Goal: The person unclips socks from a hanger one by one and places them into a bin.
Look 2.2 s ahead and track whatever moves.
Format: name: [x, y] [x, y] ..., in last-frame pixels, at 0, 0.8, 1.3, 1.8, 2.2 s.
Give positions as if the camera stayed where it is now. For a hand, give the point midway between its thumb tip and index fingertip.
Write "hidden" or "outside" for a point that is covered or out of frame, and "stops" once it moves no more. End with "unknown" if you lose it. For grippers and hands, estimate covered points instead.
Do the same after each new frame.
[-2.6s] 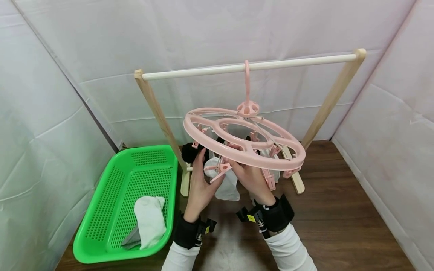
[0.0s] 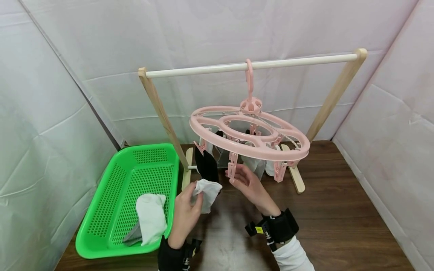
white sock: [207, 193] [182, 192] [154, 188] [142, 178] [136, 170]
left hand: [205, 186] [180, 183] [148, 178] [139, 168] [134, 159]
right hand: [232, 172] [234, 186] [238, 192] [239, 194] [241, 197]

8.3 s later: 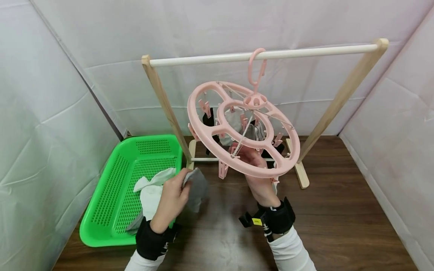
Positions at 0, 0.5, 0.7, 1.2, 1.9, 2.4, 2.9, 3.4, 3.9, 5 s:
gray sock: [196, 190] [168, 182] [158, 183] [124, 185] [145, 201] stops
left hand: [196, 175] [163, 167] [147, 168] [126, 172] [139, 177] [145, 177] [154, 178] [174, 182] [182, 185] [188, 190]
right hand: [238, 151] [236, 153] [237, 153] [245, 154] [253, 157] [256, 162] [262, 170] [278, 171] [300, 153] unknown

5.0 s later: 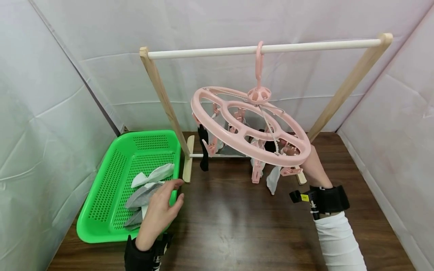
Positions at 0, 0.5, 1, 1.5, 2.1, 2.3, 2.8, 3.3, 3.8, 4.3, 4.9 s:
pink round clip hanger: hidden [247, 122] [244, 121] [243, 121] [240, 122] [240, 122] [237, 121] [234, 120] stops
white sock: [273, 178] [273, 178] [273, 178] [273, 178] [273, 178] [273, 178] [273, 178] [273, 178] [224, 206] [224, 209] [220, 208]
left hand: [187, 186] [190, 188] [193, 190] [197, 194] [205, 198] [205, 199] [208, 200] [220, 194] [224, 191] [218, 198] [214, 200]

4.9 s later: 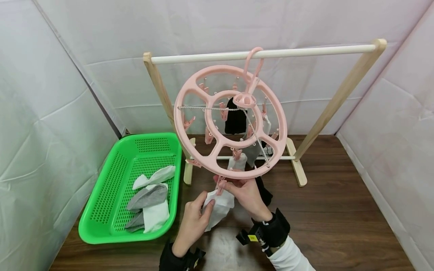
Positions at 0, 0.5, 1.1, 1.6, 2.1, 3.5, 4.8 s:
pink round clip hanger: [231, 120] [231, 121] [233, 121] [234, 121] [235, 120] [240, 124] [245, 126]
white sock: [218, 208] [215, 211] [203, 206] [168, 194] [152, 196] [157, 200] [157, 200]
left hand: [213, 201] [210, 205] [200, 199] [162, 186] [146, 188] [170, 189] [184, 195]
right hand: [222, 181] [223, 180] [227, 177] [229, 176] [233, 171] [246, 181] [267, 172]

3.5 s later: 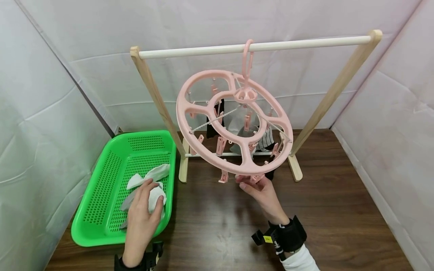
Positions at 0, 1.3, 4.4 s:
pink round clip hanger: [235, 120] [240, 123] [238, 129]
white sock: [235, 161] [235, 161] [232, 183]
left hand: [165, 189] [179, 195] [230, 174]
right hand: [242, 179] [263, 168] [258, 165]

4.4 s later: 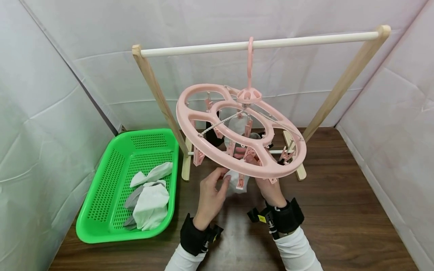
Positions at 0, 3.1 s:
white sock: [235, 181] [153, 192]
left hand: [233, 173] [141, 178]

